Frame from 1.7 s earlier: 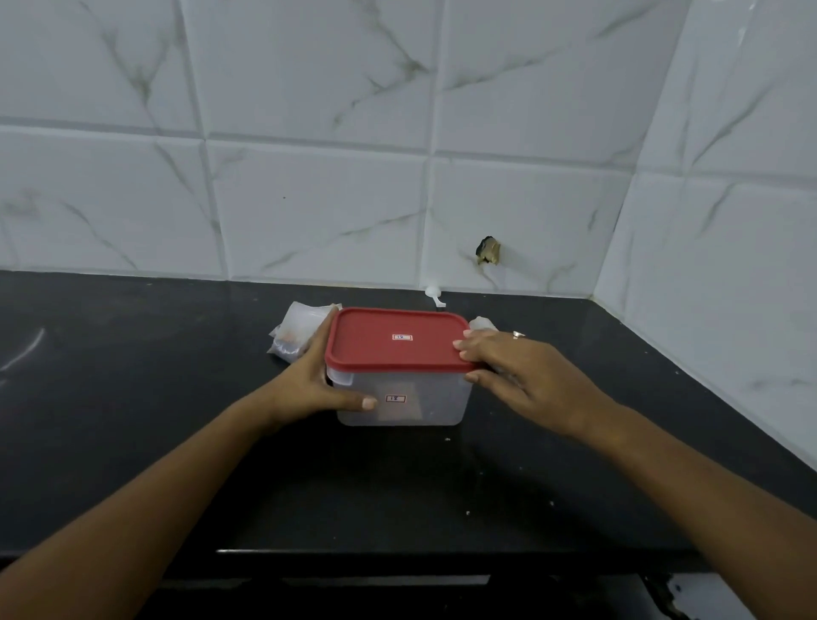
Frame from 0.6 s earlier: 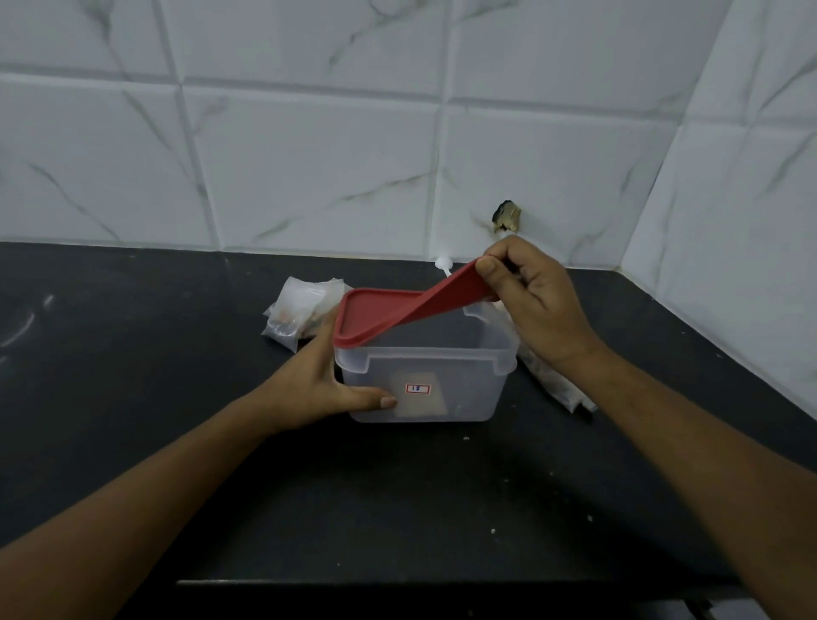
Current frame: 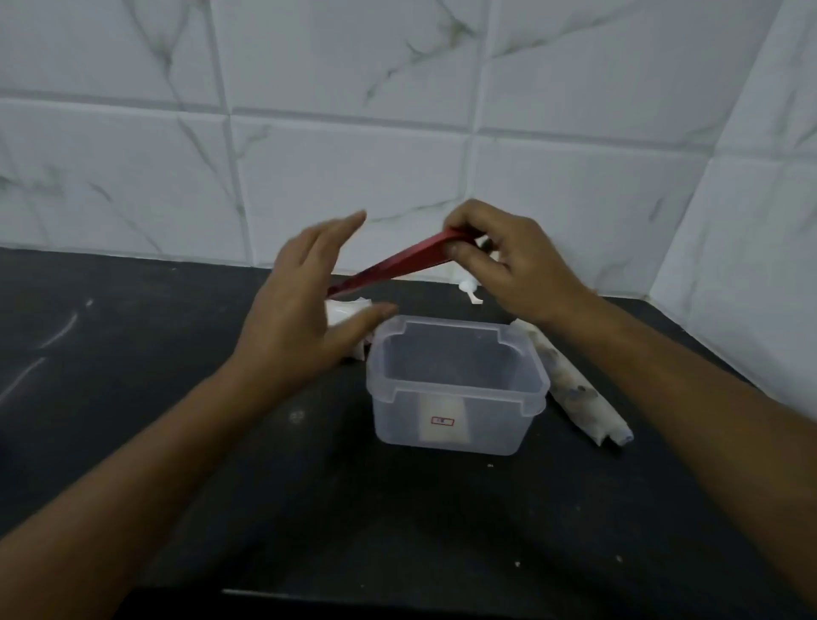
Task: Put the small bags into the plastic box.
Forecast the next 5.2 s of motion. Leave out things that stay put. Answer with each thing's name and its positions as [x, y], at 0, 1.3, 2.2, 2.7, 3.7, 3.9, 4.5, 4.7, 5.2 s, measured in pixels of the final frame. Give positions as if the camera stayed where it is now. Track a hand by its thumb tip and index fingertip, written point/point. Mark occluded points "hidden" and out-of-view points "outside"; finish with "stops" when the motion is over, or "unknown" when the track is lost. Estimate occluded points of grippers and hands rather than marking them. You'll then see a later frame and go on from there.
red plastic lid: [401, 263] [240, 414] stops
long translucent filled bag: [573, 386] [573, 386] [620, 288] [458, 301] [458, 367] [460, 384] [443, 388] stops
small translucent filled bag: [347, 314] [347, 314] [347, 314] [347, 314] [347, 314] [347, 314] [347, 314] [347, 314] [329, 317]
left hand: [391, 302]/[363, 217] [501, 285]/[509, 277] [519, 310]/[560, 268] [424, 299]/[406, 297] [430, 372]/[420, 375] [433, 366]/[437, 366] [384, 285]/[396, 294] [331, 290]/[340, 291] [321, 313]/[308, 305]
right hand: [448, 242]/[445, 243] [534, 306]/[530, 300] [602, 296]/[603, 298] [484, 331]/[490, 311] [474, 369]/[477, 365] [466, 355]/[463, 346] [452, 297]/[445, 297] [399, 299]/[393, 298] [345, 313]/[356, 294]

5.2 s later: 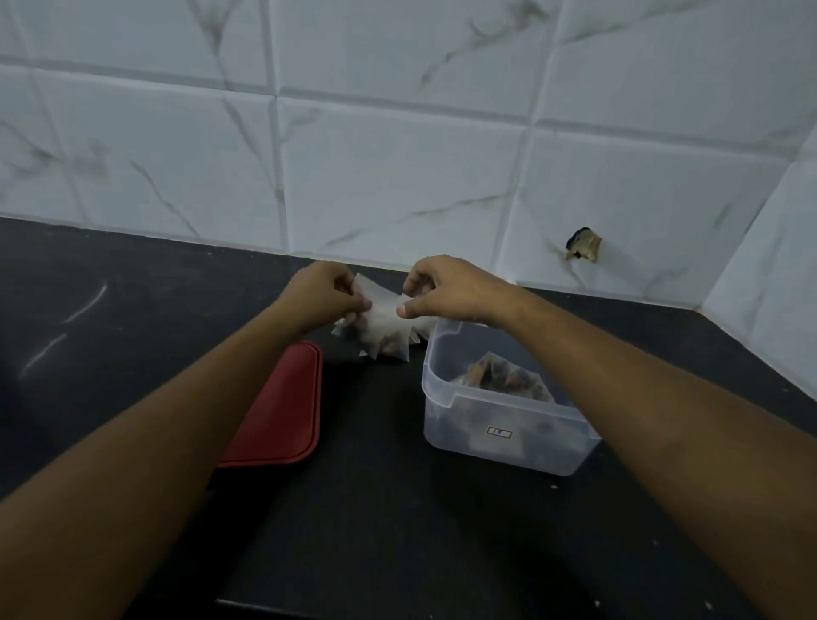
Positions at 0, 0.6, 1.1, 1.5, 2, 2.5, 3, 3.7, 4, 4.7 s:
small translucent filled bag: [382, 316] [512, 312] [487, 385] [487, 388] [483, 389] [483, 389] hidden hidden hidden hidden
small translucent filled bag: [392, 343] [392, 343] [399, 311] [473, 258] [544, 364] [525, 382] [508, 383] hidden hidden hidden
small translucent filled bag: [349, 329] [349, 329] [349, 329] [349, 329] [349, 329] [349, 329] [370, 322] [531, 285] [491, 375] [478, 379]
left hand: [366, 309]/[353, 300] [390, 298]/[370, 280] [390, 300]/[377, 299] [449, 234]/[443, 229] [498, 267]/[494, 267] [392, 293]/[388, 289] [354, 317]/[341, 295] [481, 242]/[479, 239] [430, 281]/[428, 284] [397, 313]/[394, 313]
right hand: [396, 312]/[405, 291] [509, 319]/[506, 311] [495, 385]/[511, 378] [485, 380]/[491, 386] [538, 368]/[532, 347] [525, 393]/[517, 389] [513, 398]/[508, 393] [495, 282]/[496, 269] [484, 381]/[480, 377] [469, 389]/[463, 393]

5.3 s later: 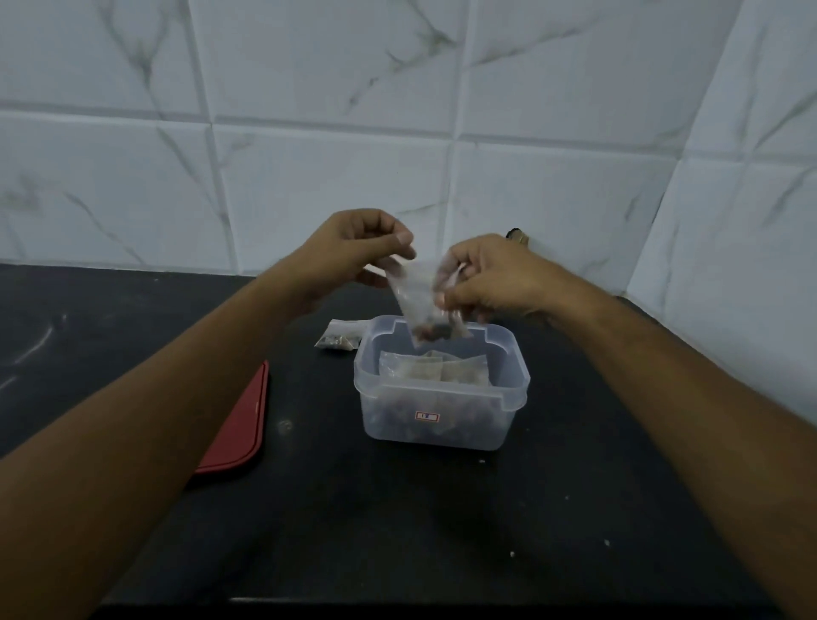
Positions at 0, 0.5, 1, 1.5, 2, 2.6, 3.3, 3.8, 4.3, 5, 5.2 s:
red plastic lid: [239, 426] [239, 426] [239, 426] [239, 426] [239, 426] [239, 426] [213, 310] [419, 301] [443, 347] [444, 348] [423, 351]
small translucent filled bag: [428, 302] [440, 361] [439, 365] [443, 368] hidden hidden hidden hidden hidden hidden hidden
small translucent filled bag: [343, 335] [343, 335] [339, 322] [405, 302] [441, 363] [414, 368] [414, 368] [414, 368] hidden hidden hidden
left hand: [405, 238]/[407, 244] [343, 304]/[332, 301] [332, 333]/[326, 333] [399, 268]/[383, 272] [425, 365]/[427, 360] [295, 307]/[307, 299] [152, 298]/[137, 276] [360, 249]/[400, 293] [391, 333]/[393, 317] [379, 313]/[396, 330] [379, 314]/[400, 328]
right hand: [441, 303]/[440, 290] [432, 354]/[432, 344] [423, 359]/[423, 359] [424, 303]/[432, 296] [449, 364]/[442, 359] [332, 315]/[326, 310] [281, 333]/[276, 303] [501, 328]/[470, 307] [496, 388]/[486, 379] [456, 250]/[472, 254] [430, 328]/[458, 307]

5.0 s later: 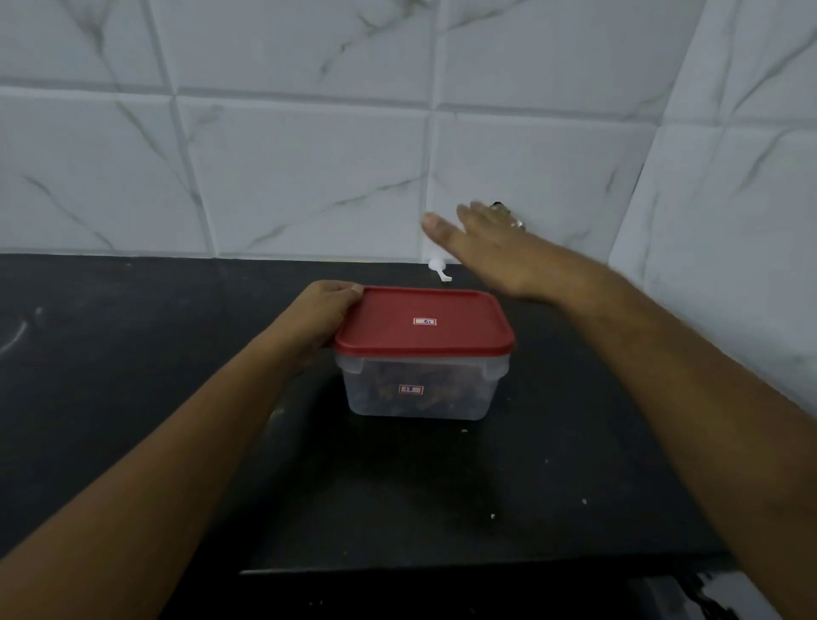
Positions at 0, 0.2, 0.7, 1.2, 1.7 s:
red plastic lid: [425, 321] [404, 325] [403, 327] [421, 325] [425, 324]
left hand: [359, 288]/[376, 305] [359, 289]/[380, 303] [409, 265]/[397, 259] [402, 292]/[385, 254] [371, 304]/[349, 277]
right hand: [430, 216]/[451, 226] [409, 301]/[439, 280] [419, 301]/[441, 276] [428, 292]/[437, 271] [481, 300]/[487, 284]

